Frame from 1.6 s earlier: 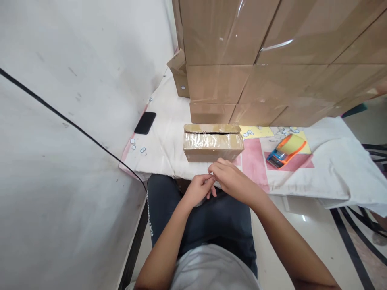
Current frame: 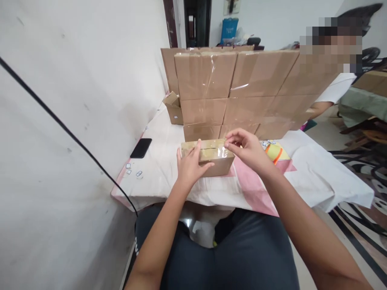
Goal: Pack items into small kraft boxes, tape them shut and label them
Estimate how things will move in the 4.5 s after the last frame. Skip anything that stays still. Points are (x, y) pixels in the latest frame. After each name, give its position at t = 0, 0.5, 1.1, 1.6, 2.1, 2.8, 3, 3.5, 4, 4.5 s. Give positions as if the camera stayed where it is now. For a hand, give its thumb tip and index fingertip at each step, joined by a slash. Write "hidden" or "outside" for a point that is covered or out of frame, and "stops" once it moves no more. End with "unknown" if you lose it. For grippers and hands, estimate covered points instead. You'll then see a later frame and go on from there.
small kraft box with glossy taped top: (209, 158) (207, 160) (205, 160) (207, 158) (205, 158) (204, 158) (205, 158) (205, 158) (197, 160) (195, 159)
small white label sticker: hidden hidden hidden hidden (233, 154) (229, 161) (228, 163) (225, 164) (215, 172) (214, 172)
strip of clear tape: (223, 151) (208, 149) (209, 147) hidden hidden hidden hidden hidden hidden hidden
left hand: (210, 161)/(201, 141) (211, 161)/(208, 152) (211, 163)/(211, 154) (212, 163)/(213, 154) (210, 160)/(214, 151) (211, 165)/(210, 157) (212, 166)/(211, 157) (210, 166)/(210, 157) (216, 177)/(207, 161) (210, 176)/(205, 165)
right hand: (225, 145)/(227, 140) (210, 147)/(209, 142) (210, 148)/(208, 144) (244, 144)/(242, 144) (236, 152)/(234, 151) (229, 160)/(229, 160) (228, 162)/(228, 162) (226, 162)/(225, 163) (217, 170)/(215, 162) (216, 171)/(217, 166)

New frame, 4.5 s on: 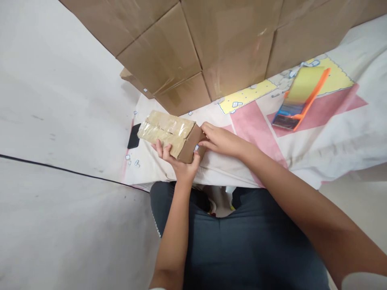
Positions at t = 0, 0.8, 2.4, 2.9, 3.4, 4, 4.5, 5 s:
small kraft box with glossy taped top: (172, 136) (159, 123) outside stops
small kraft box with notched flaps: (136, 83) (136, 83) (136, 83) (124, 79) (152, 126) (170, 131) stops
left hand: (195, 152)/(173, 145) (200, 143)/(163, 135) (183, 184)/(192, 182) (178, 165)/(185, 161) (58, 186)/(79, 190) (152, 157)/(159, 149) (121, 160)/(117, 151) (147, 84)/(145, 73)
right hand: (199, 145)/(201, 138) (199, 139)/(197, 114) (144, 115)/(146, 117) (118, 83)/(121, 84) (160, 112)/(176, 124) (199, 108)/(212, 98) (224, 103)/(225, 94) unknown

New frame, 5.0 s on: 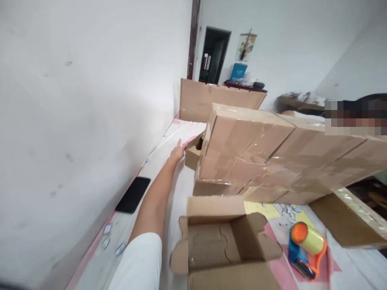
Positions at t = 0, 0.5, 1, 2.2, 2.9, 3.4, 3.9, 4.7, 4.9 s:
small kraft box with notched flaps: (223, 243) (223, 243) (223, 243) (212, 229) (202, 229) (206, 238) (212, 249) stops
pink and white wet wipes pack: (189, 143) (179, 152) (197, 203) (214, 254) (207, 247) (217, 247) stops
left hand: (182, 155)/(184, 147) (179, 156)/(176, 154) (176, 209)/(166, 196) (188, 255)/(173, 231) (190, 254)/(174, 230) unknown

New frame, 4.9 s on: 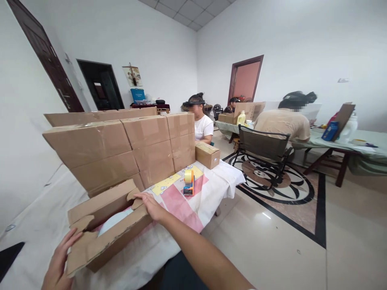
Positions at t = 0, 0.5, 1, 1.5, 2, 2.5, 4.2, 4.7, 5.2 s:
small kraft box with notched flaps: (110, 228) (108, 223) (108, 219) (107, 218) (112, 215) (109, 214) (112, 215) (115, 218) (117, 217)
left hand: (86, 256)/(85, 237) (85, 235)/(76, 224) (89, 229)/(67, 228) (84, 232)/(74, 224) unknown
right hand: (144, 196)/(132, 196) (139, 199)/(132, 196) (141, 200)/(133, 193) (139, 197)/(129, 198) (139, 198)/(130, 195) (139, 196)/(131, 196) (184, 172)/(187, 173) (187, 181)/(185, 179) (186, 180)/(185, 179)

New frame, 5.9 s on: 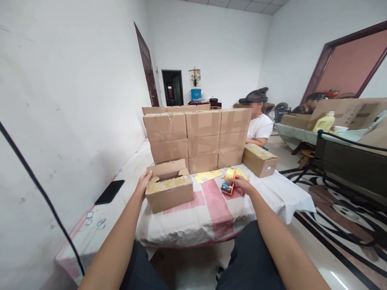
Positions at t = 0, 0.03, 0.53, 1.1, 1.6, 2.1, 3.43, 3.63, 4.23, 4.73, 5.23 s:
small kraft box with notched flaps: (169, 188) (170, 188) (178, 188) (178, 188) (177, 189) (177, 189) (176, 185) (177, 183) (178, 187) (179, 189) (180, 191)
orange and blue tape dispenser: (229, 182) (228, 181) (228, 182) (228, 183) (228, 182) hidden (218, 178) (219, 179) (218, 186) stops
left hand: (153, 171)/(155, 171) (153, 171)/(155, 170) (162, 170)/(163, 170) (163, 170)/(163, 170) (164, 170)/(162, 168) (167, 178)/(158, 166) (204, 193)/(201, 195) (190, 185)/(189, 188) (170, 174)/(154, 164) (168, 179)/(167, 183) (175, 181)/(174, 185)

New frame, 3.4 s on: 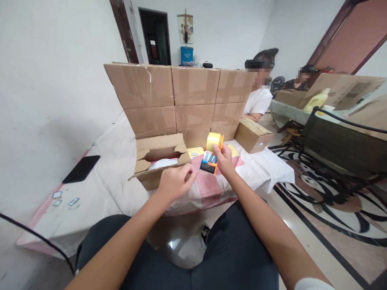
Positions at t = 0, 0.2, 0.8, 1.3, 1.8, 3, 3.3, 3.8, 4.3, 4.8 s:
small kraft box with notched flaps: (161, 162) (162, 159) (164, 163) (165, 166) (166, 167) (168, 168) (169, 169) (169, 169) (164, 167) (164, 167)
orange and blue tape dispenser: (212, 153) (212, 154) (209, 161) (209, 162) (209, 161) (210, 162) (209, 161) (209, 160) (208, 157) (212, 151)
left hand: (194, 171)/(190, 172) (177, 161)/(177, 164) (153, 149)/(132, 136) (151, 155)/(150, 159) (160, 156)/(160, 161) (162, 158)/(162, 161) (162, 157)/(162, 161) (163, 159)/(162, 161) (209, 171)/(206, 168) (212, 173)/(212, 181)
right hand: (214, 145)/(210, 148) (210, 148)/(210, 149) (210, 157)/(208, 154) (210, 158)/(208, 154) (210, 158)/(209, 154) (210, 158)/(209, 155) (209, 156)/(208, 155) (209, 153)/(209, 152) (214, 149)/(208, 148) (221, 144)/(213, 150)

